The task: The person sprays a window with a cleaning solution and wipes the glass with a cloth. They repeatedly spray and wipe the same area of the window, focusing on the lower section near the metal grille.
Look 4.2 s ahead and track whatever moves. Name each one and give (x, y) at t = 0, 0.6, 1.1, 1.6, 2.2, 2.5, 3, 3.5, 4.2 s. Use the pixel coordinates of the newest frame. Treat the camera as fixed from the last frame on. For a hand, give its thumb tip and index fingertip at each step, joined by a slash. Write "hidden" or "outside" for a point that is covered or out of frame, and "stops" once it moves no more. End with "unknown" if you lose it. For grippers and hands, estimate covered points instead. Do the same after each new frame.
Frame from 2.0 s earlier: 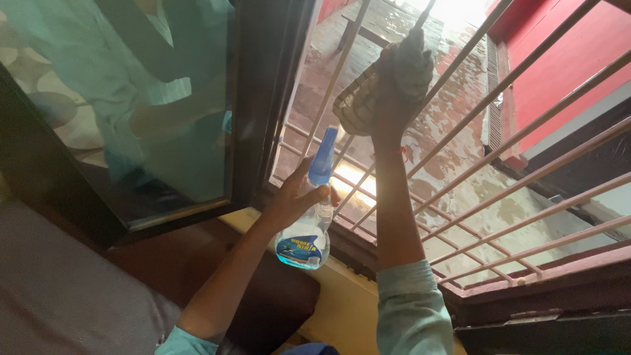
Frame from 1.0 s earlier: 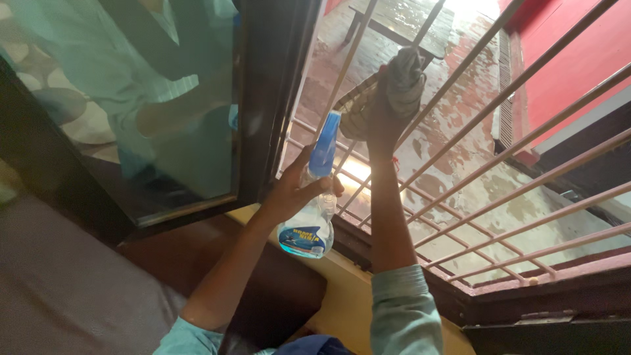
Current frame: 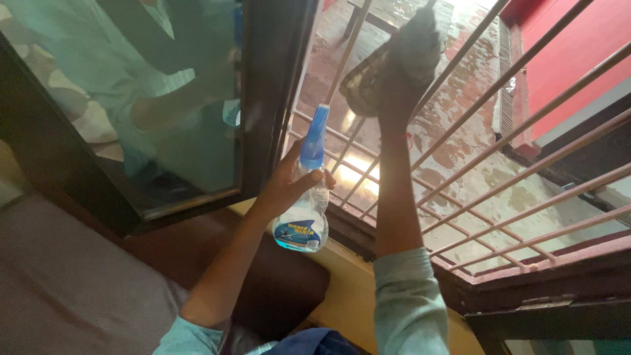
grey-green checked cloth: (399, 61) (363, 127) (391, 89) (362, 127) (384, 95) (358, 131) (400, 66) (358, 129) (414, 96)
left hand: (322, 174)/(320, 139) (321, 177)/(320, 150) (318, 179)/(318, 152) (326, 176)/(327, 152) (321, 177)/(320, 152) (324, 179)/(325, 154) (323, 178)/(322, 150) (323, 178)/(322, 153) (339, 175)/(341, 144)
right hand: (391, 48)/(420, 40) (354, 114)/(368, 103) (384, 69)/(405, 59) (350, 118)/(357, 114) (376, 72)/(401, 69) (348, 120)/(357, 115) (392, 44)/(425, 39) (346, 122)/(359, 114) (403, 82)/(424, 80)

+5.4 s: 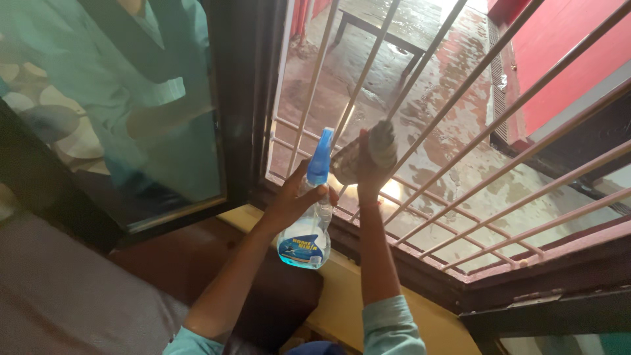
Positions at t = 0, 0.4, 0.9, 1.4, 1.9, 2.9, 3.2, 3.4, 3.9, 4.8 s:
clear spray bottle with blue nozzle: (310, 212) (313, 216) (313, 221) (311, 220) (311, 232) (328, 228) (330, 226) (333, 227) (326, 222) (316, 226)
grey-green checked cloth: (372, 151) (395, 111) (368, 150) (434, 99) (387, 153) (383, 138) (393, 117) (383, 147) (395, 127) (396, 133)
left hand: (328, 189)/(328, 165) (331, 193)/(331, 165) (332, 197)/(331, 173) (330, 198)/(332, 171) (332, 209)/(338, 185) (345, 203)/(342, 174) (346, 202)/(343, 174) (346, 204)/(343, 176) (344, 199)/(343, 165) (337, 204)/(341, 173)
right hand: (363, 132)/(377, 129) (385, 91)/(405, 79) (355, 140)/(372, 134) (423, 98)/(460, 91) (377, 138)/(390, 134) (368, 125)/(386, 110) (381, 98)/(411, 88) (370, 131)/(385, 121) (376, 119)/(384, 108) (386, 115)/(404, 105)

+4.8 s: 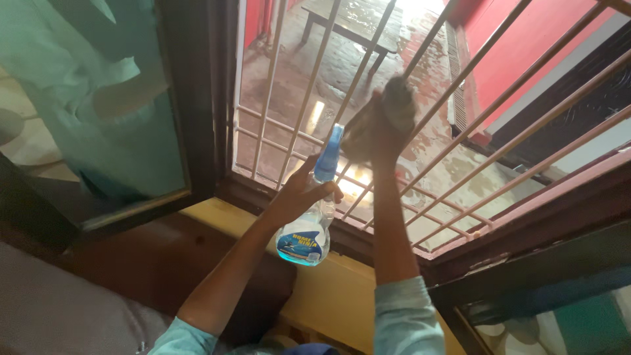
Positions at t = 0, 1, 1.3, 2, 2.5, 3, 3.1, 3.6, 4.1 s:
grey-green checked cloth: (385, 115) (403, 97) (403, 105) (377, 137) (409, 92) (375, 131) (379, 129) (402, 101) (371, 140)
right hand: (376, 97)/(393, 87) (391, 75)/(414, 65) (395, 84)/(420, 81) (371, 120)/(383, 113) (399, 75)/(414, 71) (361, 120)/(371, 120) (371, 114)/(388, 107) (396, 81)/(409, 78) (359, 129)/(368, 124)

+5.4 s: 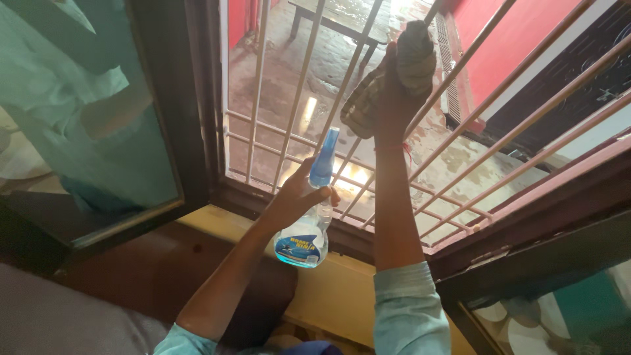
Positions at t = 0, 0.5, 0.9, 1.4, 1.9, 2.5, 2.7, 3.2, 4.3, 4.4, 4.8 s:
clear spray bottle with blue nozzle: (310, 211) (311, 199) (310, 197) (310, 186) (311, 181) (308, 181) (306, 183) (307, 187) (306, 190) (306, 194) (304, 198)
grey-green checked cloth: (399, 77) (381, 121) (373, 135) (403, 90) (367, 148) (403, 87) (393, 93) (363, 145) (380, 125) (370, 141) (366, 145)
left hand: (330, 191)/(328, 156) (334, 181)/(331, 142) (335, 178)/(332, 140) (338, 171)/(332, 127) (339, 164)/(327, 122) (335, 163)/(324, 124) (332, 165)/(326, 129) (332, 166)/(322, 128) (331, 172)/(326, 133) (332, 173)/(326, 132) (329, 177)/(322, 138)
right hand: (391, 54)/(402, 50) (372, 105)/(393, 99) (367, 130)/(376, 116) (393, 83)/(430, 74) (355, 139)/(373, 132) (395, 69)/(435, 64) (387, 76)/(427, 75) (349, 140)/(368, 132) (372, 114)/(403, 105) (362, 131)/(389, 121) (355, 134)/(374, 127)

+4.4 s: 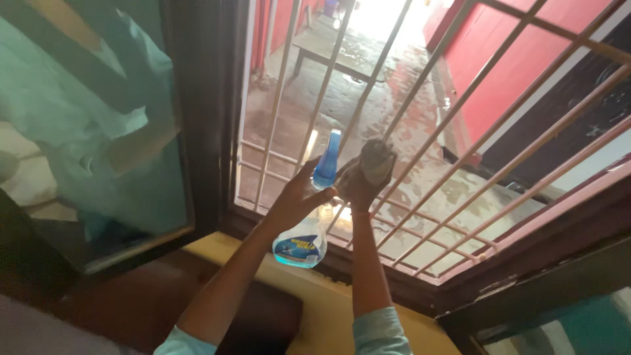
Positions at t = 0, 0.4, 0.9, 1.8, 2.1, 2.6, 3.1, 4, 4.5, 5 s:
clear spray bottle with blue nozzle: (310, 212) (308, 216) (314, 210) (315, 225) (319, 221) (323, 223) (325, 228) (303, 230) (307, 222) (309, 222)
grey-green checked cloth: (371, 165) (367, 168) (393, 124) (361, 162) (395, 91) (355, 143) (356, 158) (356, 162) (385, 111) (363, 145)
left hand: (334, 192)/(329, 154) (332, 196)/(325, 159) (343, 195)/(335, 153) (336, 204)/(326, 169) (341, 199)/(323, 162) (340, 197)/(324, 166) (344, 202)/(330, 170) (322, 203)/(317, 179) (328, 199)/(321, 170) (327, 198)/(322, 175)
right hand: (363, 155)/(388, 146) (357, 158)/(374, 151) (382, 102)/(402, 90) (346, 151)/(350, 147) (397, 73)/(407, 62) (346, 146)/(371, 132) (344, 150)/(360, 139) (347, 150)/(362, 143) (381, 91)/(397, 86) (356, 137)/(378, 126)

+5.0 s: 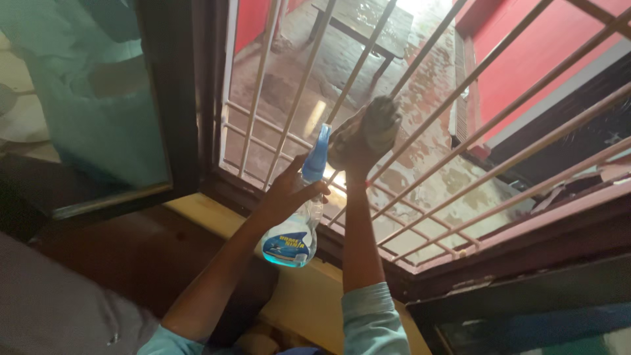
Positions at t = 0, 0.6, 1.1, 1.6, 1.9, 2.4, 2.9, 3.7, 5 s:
clear spray bottle with blue nozzle: (300, 209) (309, 213) (317, 214) (317, 216) (316, 214) (314, 214) (317, 214) (313, 216) (317, 209)
grey-green checked cloth: (371, 129) (412, 147) (414, 115) (395, 150) (437, 102) (388, 163) (440, 102) (381, 164) (381, 168)
left hand: (323, 186)/(321, 157) (338, 193)/(337, 158) (344, 196)/(343, 163) (344, 197)/(345, 166) (344, 196)/(343, 163) (342, 193)/(342, 162) (346, 197)/(346, 165) (342, 197)/(340, 163) (346, 193)/(345, 155)
right hand: (364, 120)/(391, 110) (408, 135)/(441, 129) (398, 114)/(428, 107) (383, 141)/(414, 136) (431, 76)/(458, 77) (380, 142)/(391, 146) (429, 83)/(460, 80) (372, 146)/(388, 150) (372, 152)/(388, 154)

